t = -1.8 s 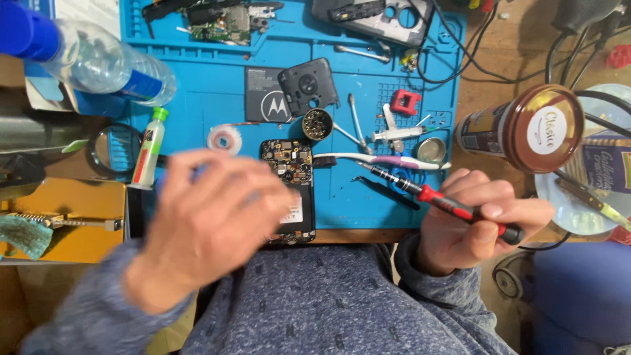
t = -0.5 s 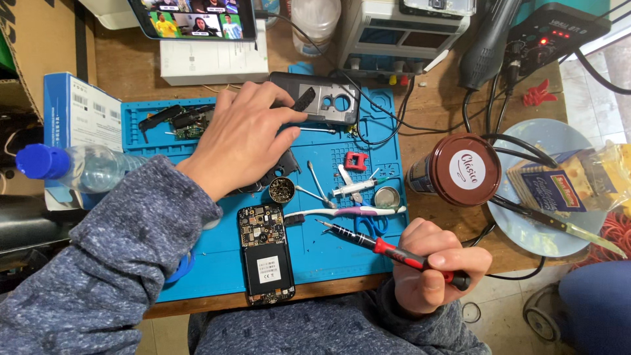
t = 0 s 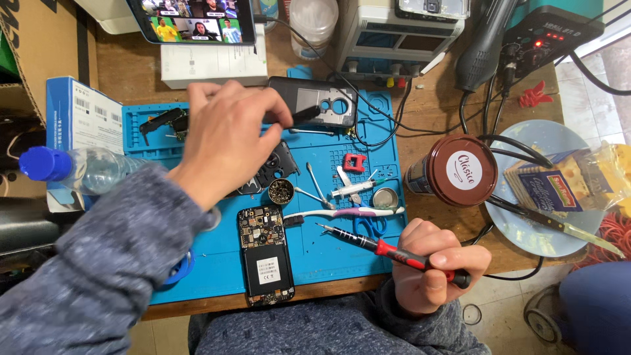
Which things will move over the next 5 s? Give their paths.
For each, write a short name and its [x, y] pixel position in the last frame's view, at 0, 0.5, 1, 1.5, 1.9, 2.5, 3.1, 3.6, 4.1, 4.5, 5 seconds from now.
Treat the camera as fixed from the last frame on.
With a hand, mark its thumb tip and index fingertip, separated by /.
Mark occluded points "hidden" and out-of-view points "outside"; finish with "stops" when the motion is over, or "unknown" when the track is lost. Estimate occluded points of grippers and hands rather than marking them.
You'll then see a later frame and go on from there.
red and black precision screwdriver: [396, 254] [392, 243] [391, 243] [357, 235] [343, 213] [308, 263] [314, 287] [304, 293] [299, 296] [293, 297] [290, 297]
small black plastic speaker cover: [302, 115] [208, 211] [200, 246] [194, 285] [209, 294] [236, 293] [245, 299] [238, 299] [237, 300] [238, 300] [240, 297]
left hand: [286, 132]/[289, 127] [226, 180]/[231, 191] [257, 215]/[243, 231] [220, 235]/[221, 268] [251, 285]/[247, 285] [261, 277]/[261, 284] [258, 310]/[238, 280] [251, 309]/[238, 281] [249, 308]/[237, 282] [250, 302]/[245, 285] [246, 300]/[242, 303]
right hand: [433, 277]/[441, 266] [435, 274]/[435, 254] [433, 274]/[435, 255] [358, 245]/[391, 244] [343, 239]/[348, 202] [285, 299]/[287, 272] [290, 310]/[296, 288] [283, 306]/[286, 289] [284, 309]/[283, 292] [284, 311]/[285, 293] [280, 307]/[283, 292]

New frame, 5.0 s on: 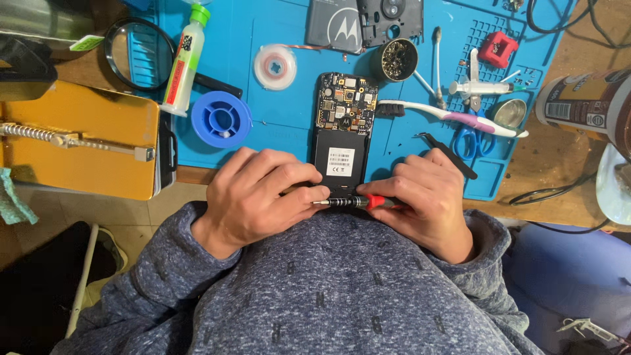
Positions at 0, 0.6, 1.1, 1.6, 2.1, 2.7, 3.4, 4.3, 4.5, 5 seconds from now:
red and black precision screwdriver: [376, 201] [373, 200] [370, 198] [368, 197] [370, 201] [405, 185] [388, 202] [382, 199] [388, 199] [387, 195]
right hand: [366, 211]/[363, 192] [361, 210]/[367, 193] [353, 208]/[361, 185] [358, 209]/[358, 186] [360, 217]/[363, 190] [369, 195]/[384, 182] [359, 210]/[360, 192] [359, 212]/[359, 189] [355, 212]/[366, 187] [354, 208]/[367, 186]

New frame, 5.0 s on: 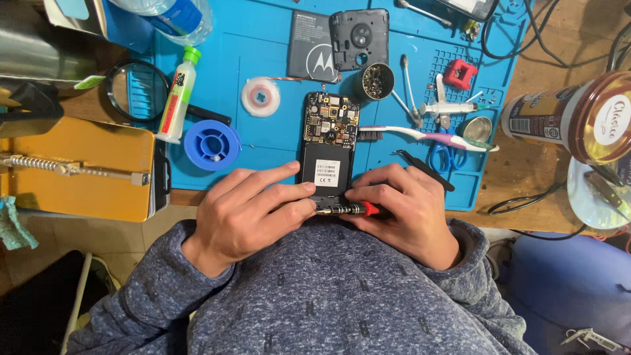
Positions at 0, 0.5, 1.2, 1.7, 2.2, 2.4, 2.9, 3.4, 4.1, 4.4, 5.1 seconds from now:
red and black precision screwdriver: [370, 208] [369, 214] [367, 216] [381, 227] [424, 212] [428, 206] [424, 201] [421, 206] [417, 209] [415, 206] [416, 189]
opened phone with exposed circuit board: [327, 152] [327, 152] [327, 152] [331, 167] [344, 155] [345, 151] [344, 148] [343, 149] [342, 150] [341, 149] [333, 148]
small black plastic speaker cover: [325, 202] [325, 208] [325, 211] [331, 222] [356, 204] [359, 200] [357, 197] [358, 200] [355, 202] [354, 201] [367, 213]
left hand: [310, 208]/[312, 211] [314, 216]/[311, 212] [314, 214]/[313, 223] [317, 238]/[320, 232] [347, 217]/[345, 208] [353, 216]/[352, 202] [336, 215]/[345, 193] [336, 215]/[353, 194] [342, 218]/[361, 194] [353, 218]/[366, 193] [360, 224]/[371, 221]
right hand: [340, 222]/[351, 200] [342, 221]/[339, 205] [340, 231]/[346, 209] [359, 247]/[350, 215] [367, 213]/[373, 196] [373, 209]/[377, 192] [372, 205]/[375, 186] [376, 207]/[372, 187] [374, 208]/[372, 190] [371, 211]/[371, 189] [391, 226]/[397, 187]

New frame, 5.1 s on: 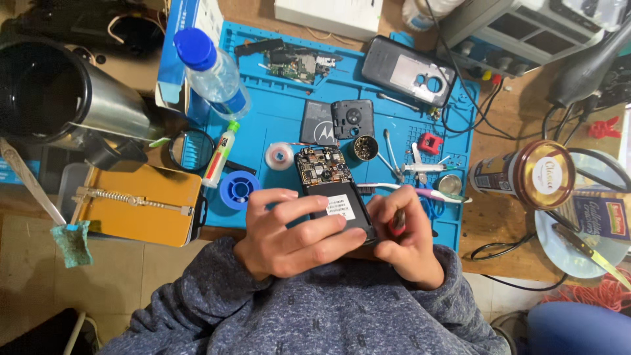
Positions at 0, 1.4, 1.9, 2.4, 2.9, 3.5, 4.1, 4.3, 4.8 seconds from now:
red and black precision screwdriver: [397, 224] [390, 214] [381, 219] [387, 221] [390, 220] [391, 217] stops
opened phone with exposed circuit board: [332, 192] [345, 168] [347, 175] [352, 173] [360, 172] [363, 170] [356, 164] stops
small black plastic speaker cover: [359, 240] [348, 223] [346, 226] [347, 226] [349, 223] [350, 220] [345, 217] stops
left hand: [352, 244]/[360, 240] [347, 226]/[331, 247] [349, 229]/[326, 240] [350, 232]/[331, 241] [353, 232]/[328, 237] [346, 234]/[341, 237] [357, 230]/[337, 229] [355, 233]/[336, 231] [355, 227]/[335, 237]
right hand: [379, 253]/[384, 225] [361, 222]/[387, 185] [354, 233]/[361, 196] [359, 231]/[367, 198] [362, 230]/[371, 193] [366, 224]/[380, 177] [358, 224]/[397, 153] [362, 228]/[397, 162] [366, 225]/[401, 161]

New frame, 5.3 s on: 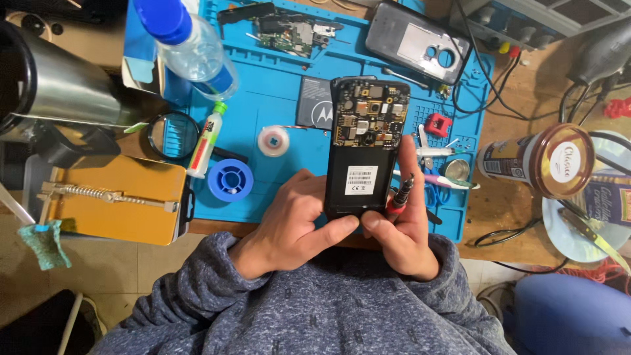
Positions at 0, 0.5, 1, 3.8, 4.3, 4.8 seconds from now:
red and black precision screwdriver: [396, 206] [403, 209] [408, 208] [408, 203] [408, 203] [415, 191]
small black plastic speaker cover: [354, 211] [360, 213] [361, 217] [359, 215] [358, 216] [367, 207]
left hand: [365, 223]/[346, 230] [357, 219]/[344, 245] [364, 232]/[344, 239] unknown
right hand: [367, 217]/[413, 141] [377, 223]/[411, 155] [371, 224]/[406, 155] [371, 213]/[393, 150] [373, 214]/[393, 152] [384, 203]/[399, 145]

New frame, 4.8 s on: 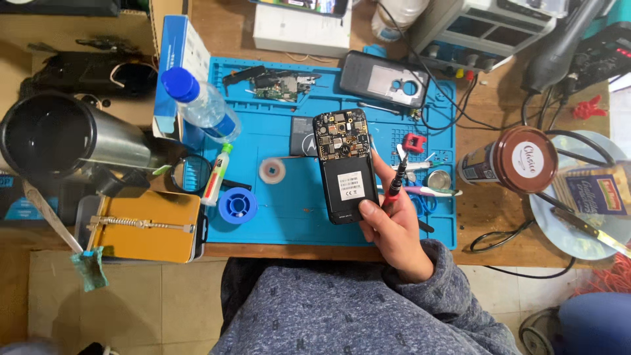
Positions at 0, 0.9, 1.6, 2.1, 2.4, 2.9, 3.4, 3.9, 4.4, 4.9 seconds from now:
red and black precision screwdriver: [391, 197] [388, 208] [383, 211] [373, 216] [372, 217] [377, 212] stops
opened phone with exposed circuit board: [346, 165] [339, 189] [338, 176] [340, 172] [340, 170] [333, 170] [331, 169] [328, 171] [330, 169] [322, 175]
small black plastic speaker cover: [351, 216] [356, 224] [347, 225] [341, 220] [341, 219] [339, 225] [336, 223] [337, 224] [341, 219] [338, 224]
left hand: [120, 327]/[84, 323] [345, 225]/[349, 223] [339, 240]/[344, 232] [347, 226]/[327, 242] [344, 222]/[328, 237] [345, 227]/[340, 241] [345, 228]/[349, 248] [333, 221]/[338, 242] [335, 221]/[329, 250] [327, 231]/[330, 188]
right hand: [364, 209]/[373, 160] [383, 222]/[350, 167] [360, 227]/[374, 160] [355, 230]/[371, 168] [351, 233]/[368, 167] [352, 234]/[368, 165] [354, 232]/[363, 163] [357, 234]/[366, 170] [357, 231]/[364, 163] [353, 234]/[352, 167]

